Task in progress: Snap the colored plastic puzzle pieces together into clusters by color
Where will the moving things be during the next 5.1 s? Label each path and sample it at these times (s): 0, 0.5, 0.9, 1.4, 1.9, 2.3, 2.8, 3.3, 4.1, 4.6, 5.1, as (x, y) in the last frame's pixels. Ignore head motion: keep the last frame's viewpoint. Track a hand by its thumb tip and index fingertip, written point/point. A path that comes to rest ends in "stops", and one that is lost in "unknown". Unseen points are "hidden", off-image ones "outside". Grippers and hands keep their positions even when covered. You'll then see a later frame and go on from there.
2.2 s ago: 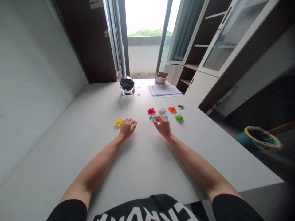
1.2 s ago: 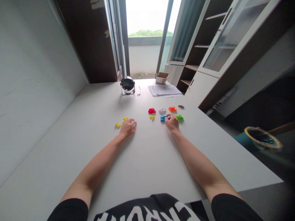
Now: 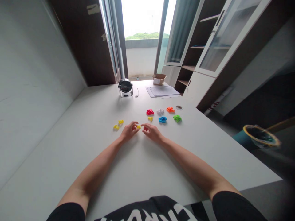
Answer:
left hand: (139, 130)/(139, 124) (139, 131)/(140, 128) (139, 131)/(139, 131) (139, 132)/(140, 129) (139, 133)/(141, 129) (139, 130)/(140, 128) (140, 132)/(141, 130) stops

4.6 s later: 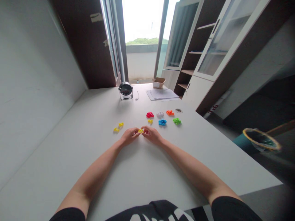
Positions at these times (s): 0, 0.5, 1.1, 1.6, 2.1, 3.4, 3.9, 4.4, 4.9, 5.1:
right hand: (143, 134)/(141, 130) (143, 134)/(141, 131) (143, 133)/(144, 135) (143, 133)/(145, 135) (143, 134)/(141, 129) (143, 134)/(141, 130) stops

